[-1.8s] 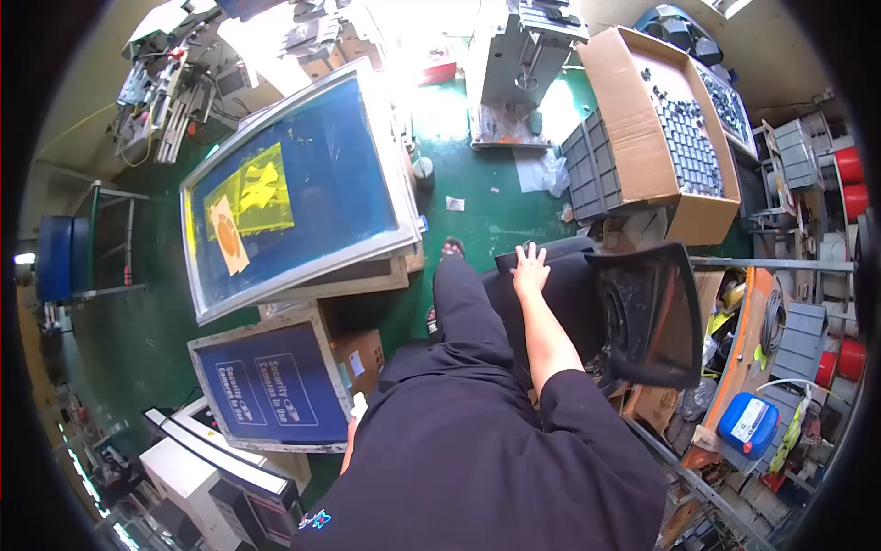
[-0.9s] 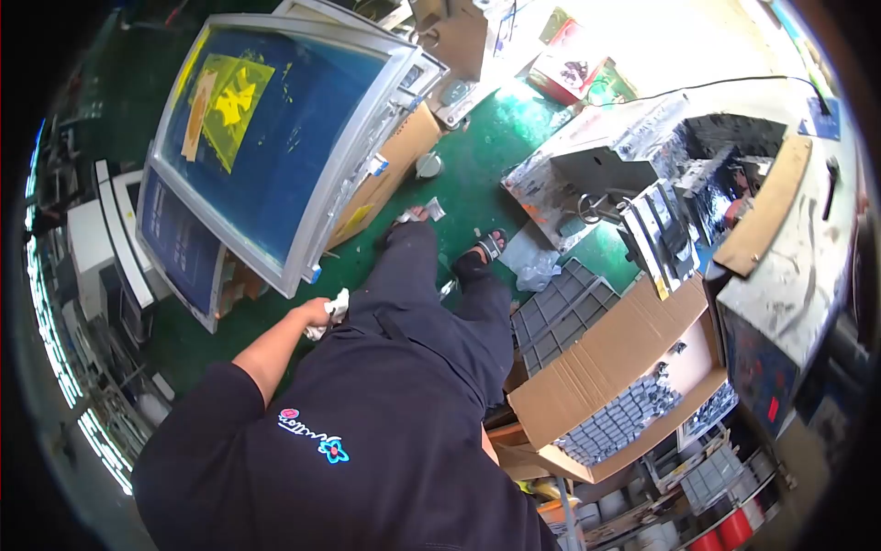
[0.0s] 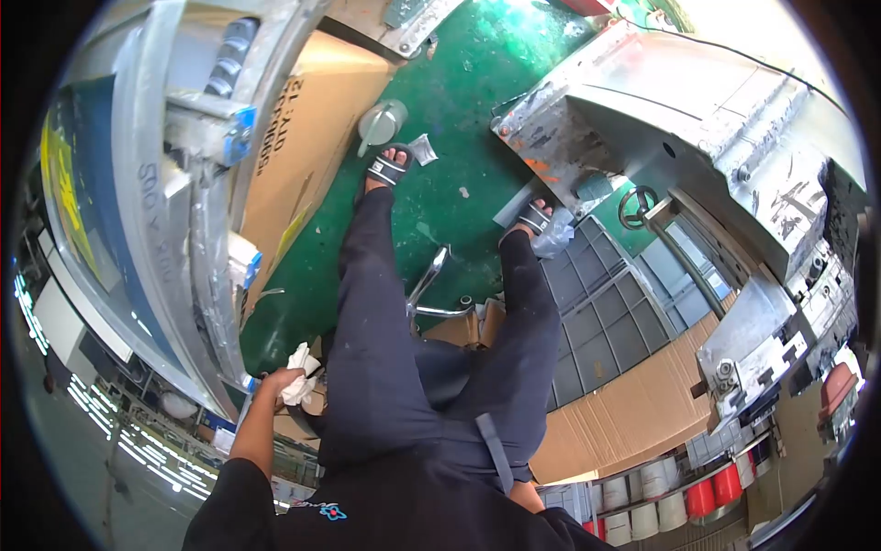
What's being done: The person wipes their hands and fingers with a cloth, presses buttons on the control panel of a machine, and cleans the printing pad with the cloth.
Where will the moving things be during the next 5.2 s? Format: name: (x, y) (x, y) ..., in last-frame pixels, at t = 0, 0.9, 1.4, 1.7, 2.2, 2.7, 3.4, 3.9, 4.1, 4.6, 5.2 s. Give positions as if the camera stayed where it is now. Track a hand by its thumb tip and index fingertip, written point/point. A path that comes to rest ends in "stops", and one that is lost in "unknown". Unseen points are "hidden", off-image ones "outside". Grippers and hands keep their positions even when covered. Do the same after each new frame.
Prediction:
black office chair: (440, 369) (477, 298) (477, 274) (298, 340) stops
bunch of white rags: (299, 375) (301, 314) (303, 303) (343, 353) (341, 368) (359, 389) (355, 361) (375, 366) (386, 390) (378, 394) (493, 386)
left hand: (304, 372)/(300, 378) (299, 322)/(298, 307) (302, 304)/(303, 283) (343, 361)/(341, 341) (358, 388)/(339, 366) (367, 407)/(353, 388) (371, 373)/(357, 354) (372, 378)/(368, 369) (383, 396)/(377, 394) (369, 402)/(366, 395) (491, 440)/(484, 390)
right hand: (514, 430)/(527, 425) (534, 402)/(546, 395) (534, 392)/(543, 381) (552, 410)/(558, 401) (520, 358)/(524, 345) (545, 341)/(547, 330) (514, 392)/(519, 379) (441, 384)/(442, 374) (497, 399)/(505, 392) (418, 411)/(416, 395) (515, 382)/(484, 336)

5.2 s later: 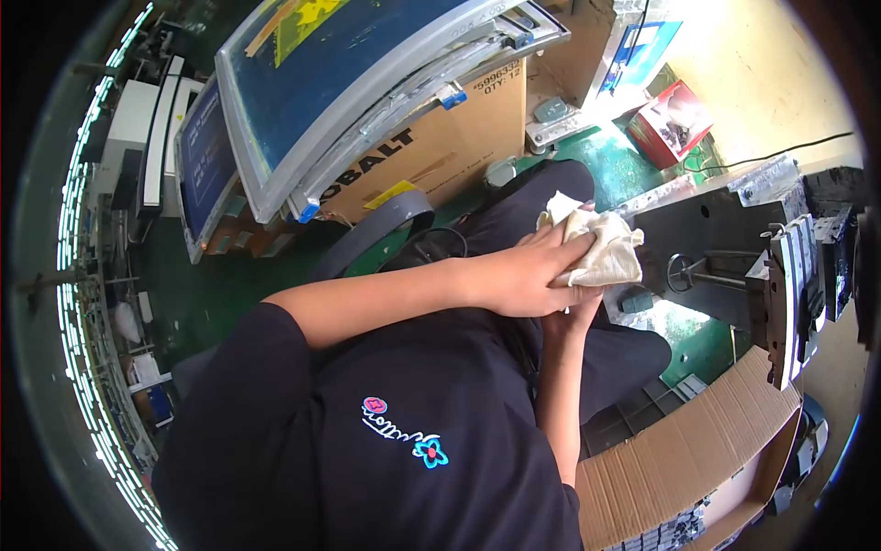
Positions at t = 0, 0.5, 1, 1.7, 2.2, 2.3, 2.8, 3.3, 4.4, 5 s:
bunch of white rags: (595, 245) (631, 323) (567, 228) (575, 242) (576, 251) (577, 253) (576, 253) (570, 264) (596, 267) (572, 282)
left hand: (589, 289)/(590, 234) (450, 264)/(450, 239) (443, 269)/(443, 242) (441, 267)/(443, 242) (441, 273)/(442, 246) (440, 274)/(440, 245) (436, 278)/(435, 247) (529, 265)/(535, 247) (410, 279)/(417, 267) (408, 265)/(407, 258)
right hand: (607, 265)/(586, 226) (658, 308)/(636, 314) (578, 214)/(601, 193) (590, 231)/(590, 230) (591, 242)/(593, 238) (590, 244)/(592, 238) (589, 245)/(592, 238) (586, 255)/(594, 247) (621, 261)/(615, 252) (587, 258)/(582, 247)

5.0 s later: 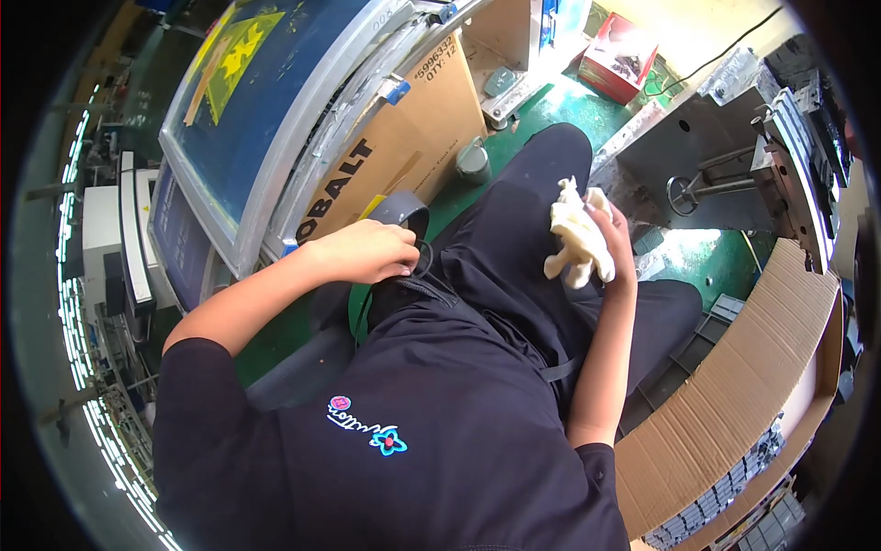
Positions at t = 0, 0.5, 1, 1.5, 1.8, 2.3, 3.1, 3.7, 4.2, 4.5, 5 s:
bunch of white rags: (580, 237) (536, 250) (538, 241) (553, 236) (547, 232) (551, 231) (623, 237) (592, 214) (598, 206) (610, 212) (612, 213)
left hand: (405, 275)/(401, 268) (436, 269)/(436, 262) (429, 275)/(427, 271) (421, 284)/(422, 279) (417, 280)/(419, 273) (472, 219)/(474, 210) (583, 217)/(582, 211) (573, 210)/(576, 204) (568, 191)/(565, 190) (698, 236)/(675, 239) unknown
right hand: (587, 207)/(577, 198) (531, 234)/(526, 227) (538, 221)/(531, 210) (559, 214)/(548, 206) (551, 208)/(542, 204) (556, 207)/(546, 201) (645, 236)/(631, 219) (614, 211)/(599, 196) (624, 205)/(609, 189) (633, 207)/(619, 190) (628, 232)/(613, 213)

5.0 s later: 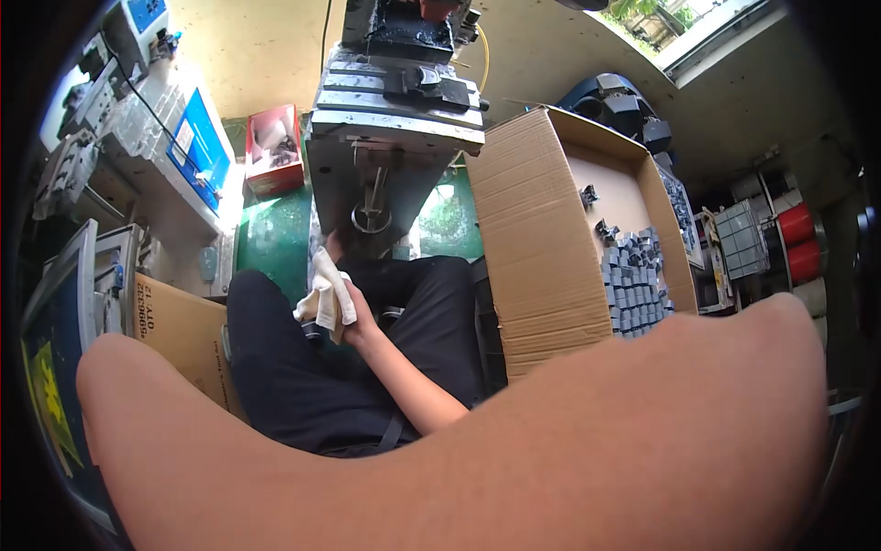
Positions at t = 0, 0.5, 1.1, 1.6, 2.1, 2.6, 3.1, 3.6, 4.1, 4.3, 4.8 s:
bunch of white rags: (326, 295) hidden hidden hidden hidden hidden hidden (323, 302) (319, 287) (320, 296) (218, 336)
left hand: (627, 456)/(627, 374) (376, 122)/(499, 162) (243, 145)/(335, 114) (224, 190)/(287, 160) (192, 205)/(243, 173) (190, 223)/(241, 193) (271, 250)/(368, 245) (472, 389)/(479, 309) (341, 318)/(411, 308) (270, 293)/(288, 282) (199, 313)/(226, 295)

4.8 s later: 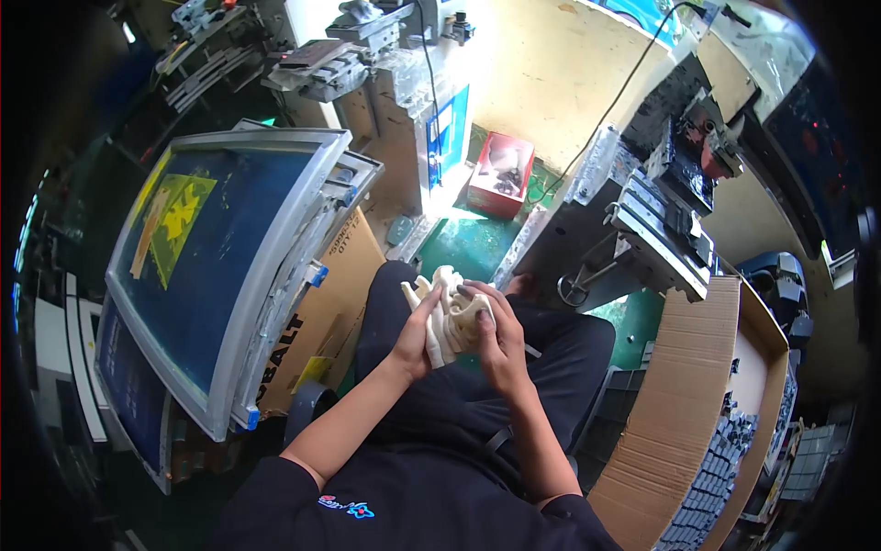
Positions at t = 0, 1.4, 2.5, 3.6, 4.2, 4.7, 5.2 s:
bunch of white rags: (449, 317) (442, 309) (339, 56) (431, 236) (384, 209) stops
small white cloth: hidden (492, 298) (498, 311) (511, 316) (503, 298) (483, 297) (462, 315)
left hand: (434, 286)/(464, 288) (447, 310)/(442, 304) (320, 35)/(316, 44) (422, 212)/(423, 220) (463, 269)/(468, 277) (480, 294)/(477, 298) (440, 291)/(447, 296)
right hand: (484, 310)/(470, 293) (499, 290)/(484, 295) (510, 296)/(499, 303) (520, 304)/(512, 309) (511, 285)/(495, 292) (484, 295)/(483, 290) (474, 320)/(471, 325)

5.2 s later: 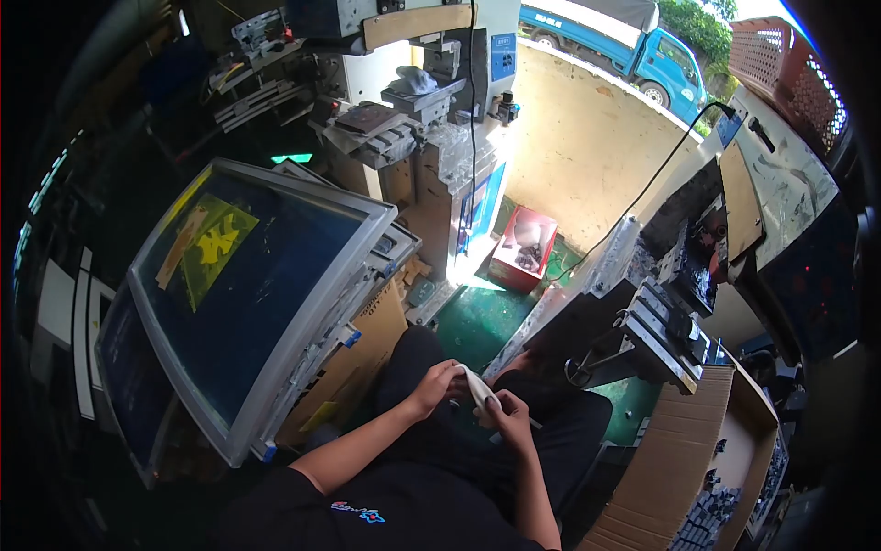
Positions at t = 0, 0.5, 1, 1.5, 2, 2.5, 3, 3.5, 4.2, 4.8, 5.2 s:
bunch of white rags: (409, 273) (409, 273) (409, 273) (408, 265) (409, 261) (404, 268) (419, 270) (424, 274) (471, 344) outside outside
small white cloth: (478, 391) (472, 391) (490, 373) (498, 358) (492, 365) (492, 360) (501, 376) (500, 360) (504, 371) (506, 375) (502, 358)
left hand: (461, 367)/(467, 372) (430, 371)/(435, 377) (448, 314)/(446, 314) (417, 272)/(389, 274) (424, 268)/(403, 257) (405, 265)/(396, 262) (422, 264)/(411, 262) (428, 266)/(419, 264) (473, 335)/(472, 335) outside outside
right hand: (488, 397)/(485, 400) (493, 392)/(491, 392) (519, 369)/(505, 369) (521, 355)/(509, 361) (514, 363)/(501, 365) (514, 357)/(499, 359) (522, 372)/(508, 376) (520, 357)/(506, 361) (520, 366)/(501, 365) (525, 368)/(501, 363) (519, 353)/(498, 348)

